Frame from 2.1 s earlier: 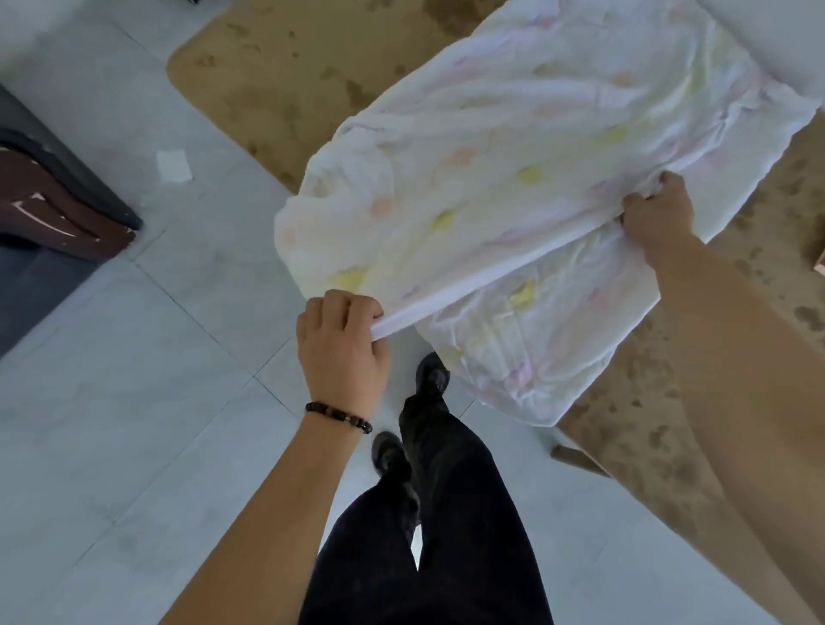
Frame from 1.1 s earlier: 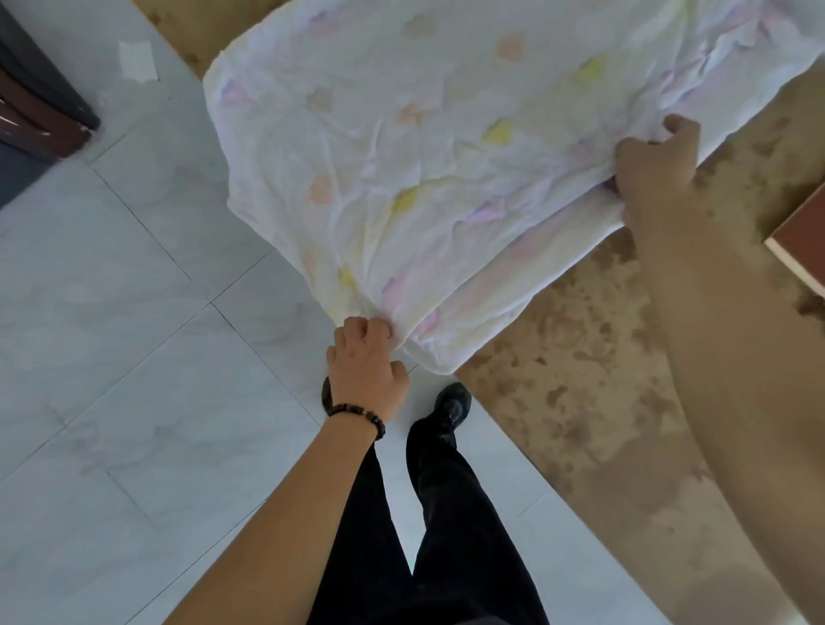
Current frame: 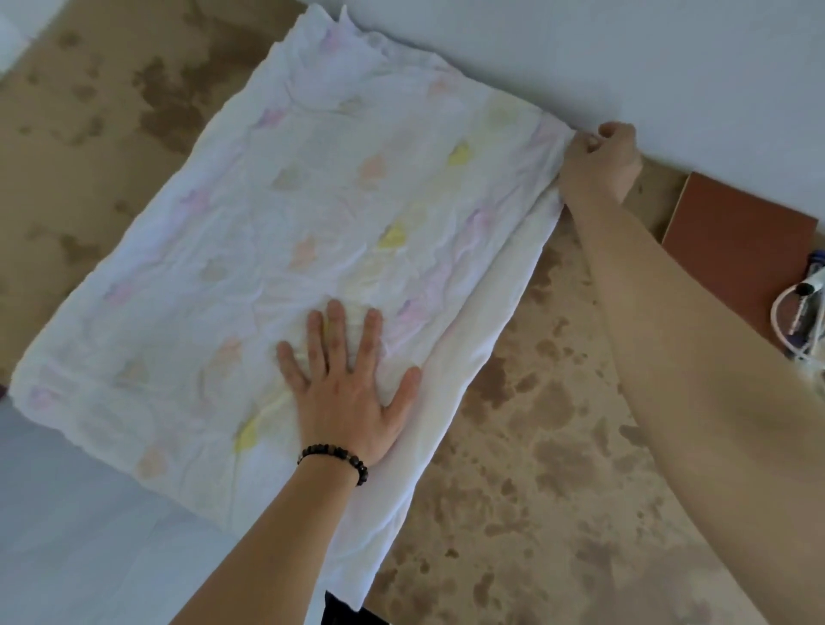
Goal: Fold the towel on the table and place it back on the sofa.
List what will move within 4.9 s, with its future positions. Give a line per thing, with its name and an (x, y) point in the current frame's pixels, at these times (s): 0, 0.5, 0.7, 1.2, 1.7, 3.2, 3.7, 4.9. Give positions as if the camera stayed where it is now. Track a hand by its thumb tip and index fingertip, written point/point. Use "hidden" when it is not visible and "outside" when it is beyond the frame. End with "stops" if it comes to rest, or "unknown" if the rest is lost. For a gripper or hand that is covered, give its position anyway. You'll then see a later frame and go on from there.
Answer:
white towel with pastel spots: (309, 264) (326, 260) (316, 264) (246, 274) (239, 324) (28, 570) outside (307, 235)
left hand: (409, 368)/(368, 313) (409, 371)/(369, 316) (414, 372)/(369, 313) (173, 421)/(187, 365) (191, 469)/(195, 399) outside outside (205, 266)/(225, 216)
right hand: (596, 138)/(607, 131) (465, 224)/(491, 185) (468, 221)/(498, 184) (320, 476)/(371, 450) (331, 579)/(336, 579) outside outside (260, 306)/(308, 267)

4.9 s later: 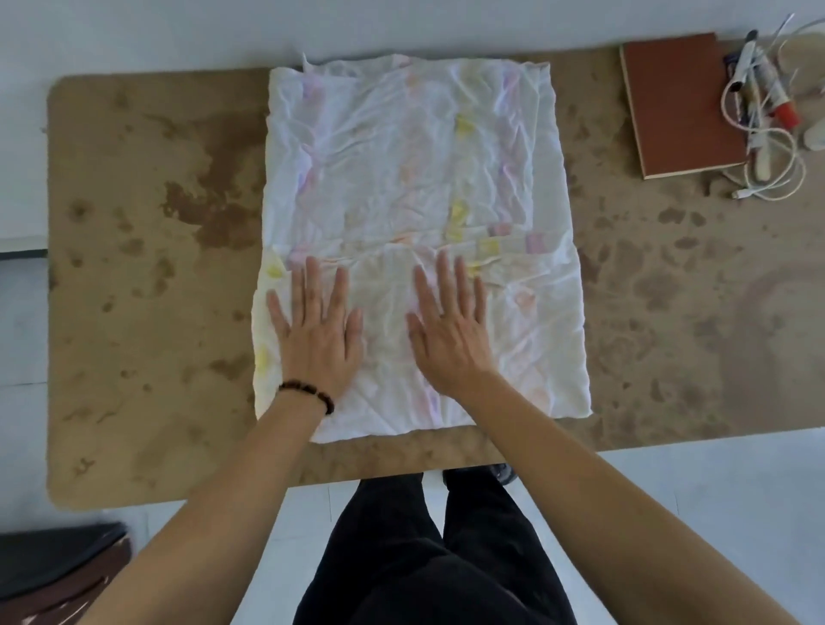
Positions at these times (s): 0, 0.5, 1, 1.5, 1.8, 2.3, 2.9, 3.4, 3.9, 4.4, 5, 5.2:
white towel with pastel spots: (419, 245) (420, 251) (419, 245) (415, 244) (416, 248) (434, 355) (444, 410) (425, 308) (413, 298) (413, 301) (415, 304) (422, 301)
left hand: (355, 313)/(338, 271) (322, 266)/(312, 251) (286, 233)/(262, 250) (357, 401)/(356, 340) (326, 423)/(332, 368) (312, 505)/(330, 468) (277, 464)/(274, 457) (288, 215)/(286, 214) (375, 265)/(359, 222) (360, 331)/(338, 284) (471, 339)/(421, 256) (473, 337)/(421, 252)
right hand: (412, 315)/(425, 268) (559, 255)/(566, 232) (570, 234)/(584, 233) (505, 398)/(508, 320) (525, 398)/(516, 344) (579, 498)/(551, 463) (648, 441)/(647, 460) (552, 203)/(552, 210) (451, 267)/(467, 217) (494, 329)/(529, 274) (533, 298)/(541, 298) (534, 298)/(531, 292)

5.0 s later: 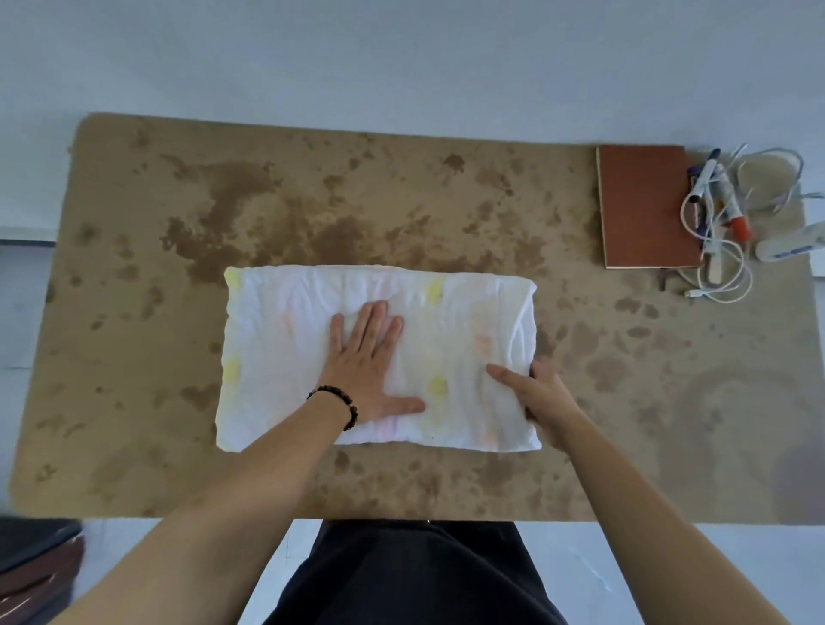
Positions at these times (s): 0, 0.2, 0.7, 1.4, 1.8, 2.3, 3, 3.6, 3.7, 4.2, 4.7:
white towel with pastel spots: (380, 358) (386, 357) (345, 358) (284, 359) (293, 359) (304, 352) outside outside outside outside outside
left hand: (426, 398)/(391, 314) (428, 397)/(393, 310) (272, 364)/(250, 338) (277, 343)/(272, 298) (255, 339)/(192, 326) (270, 331)/(274, 343) outside unknown
right hand: (486, 368)/(498, 365) (488, 368)/(488, 360) (384, 351)/(377, 317) (312, 387)/(326, 343) (329, 357)/(378, 315) (332, 332)/(347, 316) outside unknown

